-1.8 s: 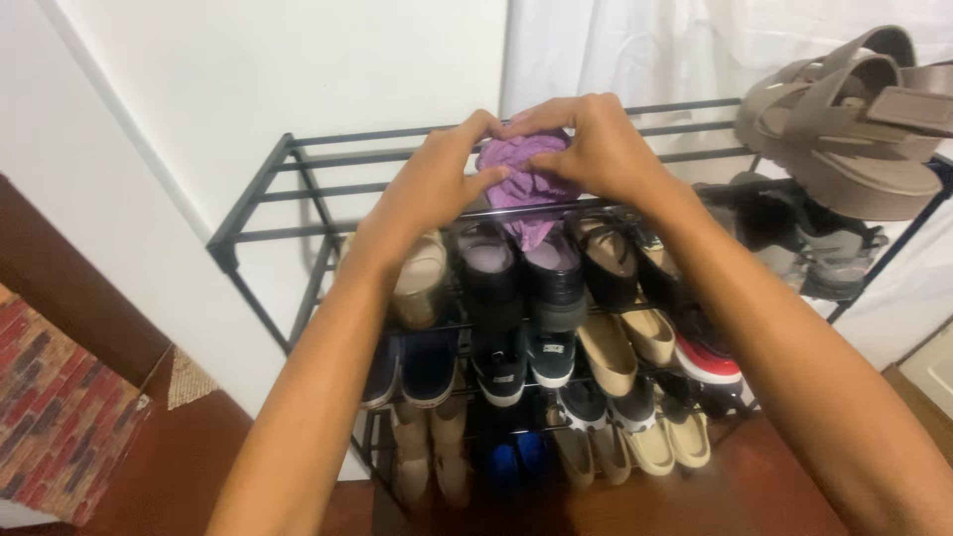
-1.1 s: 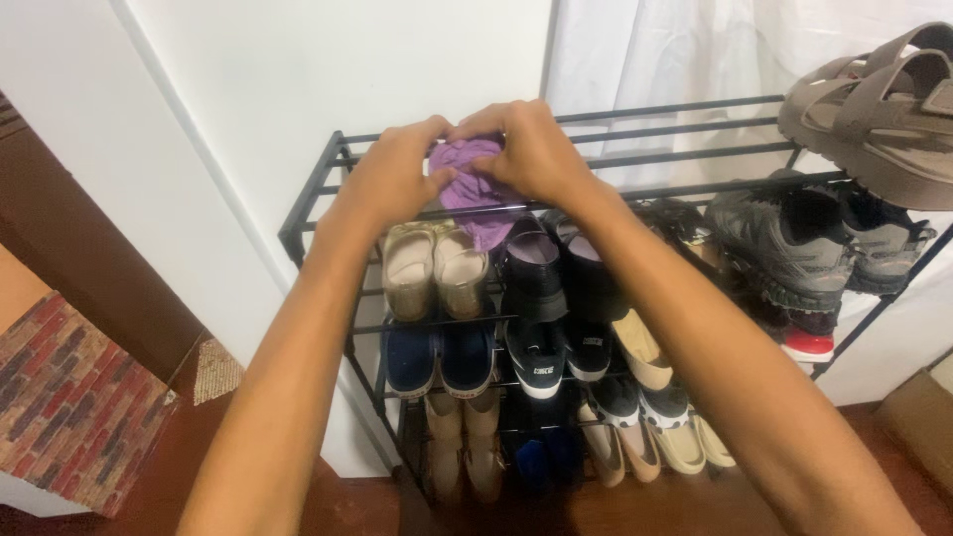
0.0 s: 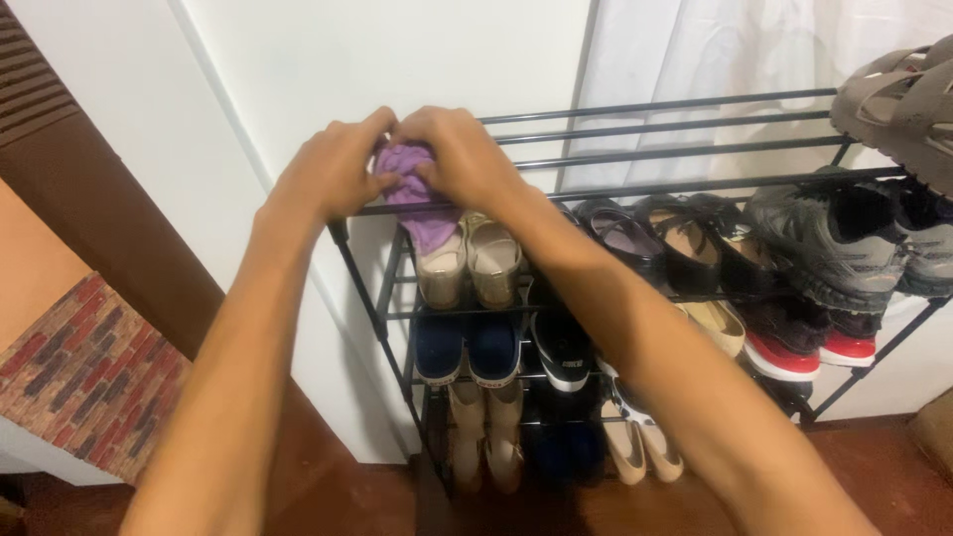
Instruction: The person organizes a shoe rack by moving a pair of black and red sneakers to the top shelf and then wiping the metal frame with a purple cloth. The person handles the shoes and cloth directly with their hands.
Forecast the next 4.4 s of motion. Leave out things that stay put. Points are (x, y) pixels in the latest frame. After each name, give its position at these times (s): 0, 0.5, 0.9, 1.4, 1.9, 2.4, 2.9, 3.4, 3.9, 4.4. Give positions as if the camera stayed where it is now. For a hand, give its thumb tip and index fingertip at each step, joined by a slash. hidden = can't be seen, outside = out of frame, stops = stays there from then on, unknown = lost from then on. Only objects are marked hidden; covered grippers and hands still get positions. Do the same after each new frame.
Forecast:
purple cloth: (417, 192) (526, 184) (589, 176) (660, 178) (737, 177) (755, 182) (729, 179) (748, 156) (916, 127) (923, 231)
left hand: (402, 181)/(391, 134) (515, 184)/(511, 118) (569, 181)/(586, 100) (637, 181)/(651, 109) (714, 176)/(738, 97) (737, 177)/(762, 105) (723, 177)/(736, 109) (745, 152)/(750, 84) (874, 122)/(928, 48) (912, 195)/outside
right hand: (414, 167)/(392, 142) (533, 159)/(516, 126) (604, 157)/(591, 121) (675, 154)/(662, 118) (766, 151)/(749, 112) (776, 164)/(766, 119) (762, 166)/(745, 106) (775, 133)/(776, 83) outside outside

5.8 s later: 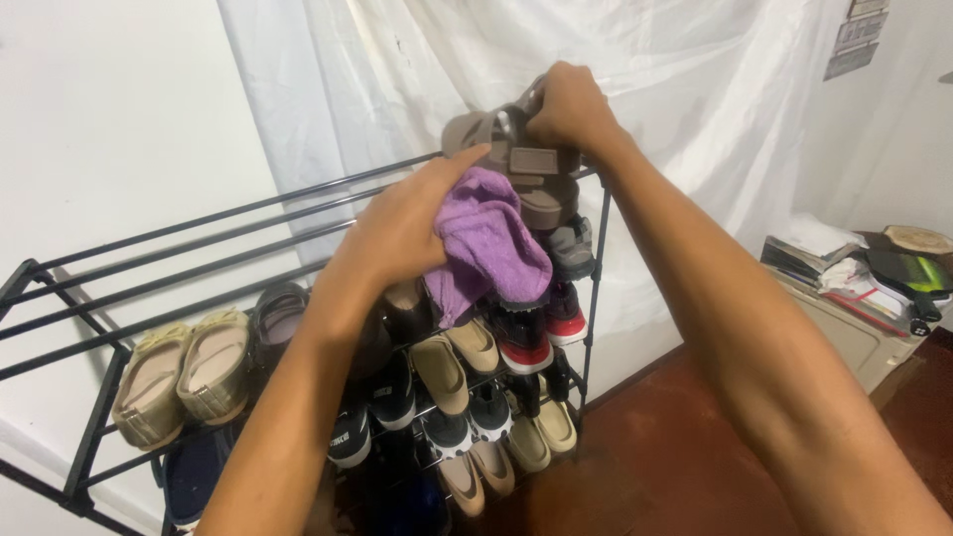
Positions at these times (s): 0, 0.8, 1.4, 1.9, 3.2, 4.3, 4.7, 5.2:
purple cloth: (487, 243) (267, 331) outside outside (319, 260) (313, 248) stops
taupe platform sandal: (514, 161) (317, 199) (111, 256) (72, 282) outside outside outside outside
taupe platform sandal: (554, 134) (379, 181) (199, 208) (165, 228) (123, 250) (102, 252) (107, 250) (126, 251)
left hand: (450, 229)/(484, 142) (282, 296)/(286, 216) (54, 386)/(22, 299) outside (228, 267)/(183, 224) (104, 331)/(81, 290) (114, 352)/(71, 308) (72, 365)/(33, 340)
right hand: (534, 126)/(533, 113) (346, 156)/(357, 130) (118, 200)/(134, 166) (22, 230)/(81, 195) (318, 215)/(308, 167) (169, 233)/(174, 169) (117, 253)/(119, 200) (140, 270)/(145, 213)

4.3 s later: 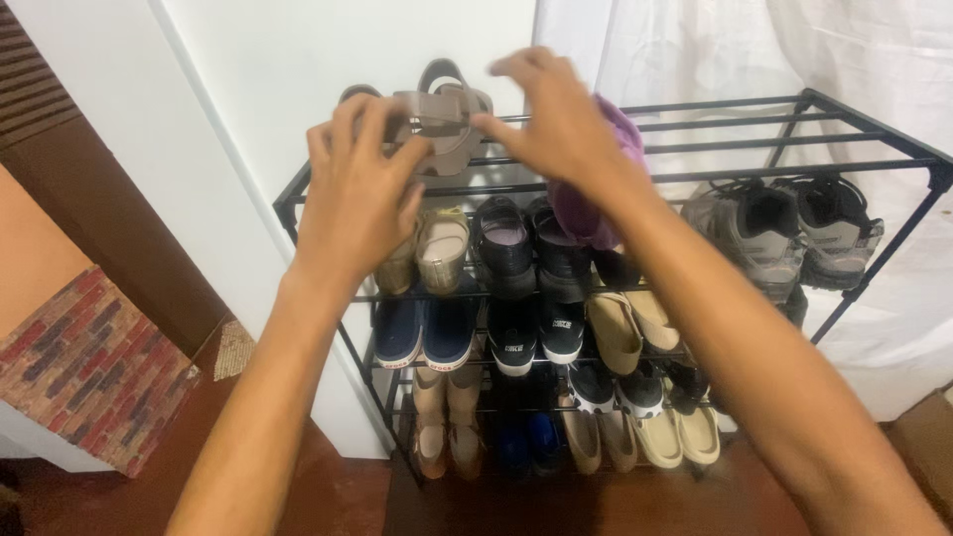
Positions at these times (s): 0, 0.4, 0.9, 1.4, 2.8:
purple cloth: (603, 171) (603, 171) (603, 171) (603, 171) (608, 191)
taupe platform sandal: (362, 122) (366, 128) (358, 132) (352, 130) (349, 143)
taupe platform sandal: (445, 122) (435, 124) (449, 129) (424, 131) (431, 135)
left hand: (420, 188)/(424, 148) (416, 207)/(408, 161) (385, 207)/(373, 178) (374, 198)/(360, 166) (597, 234)/(596, 163)
right hand: (476, 124)/(496, 69) (426, 131)/(441, 87) (439, 150)/(457, 103) (431, 194)/(429, 102) (605, 159)/(624, 112)

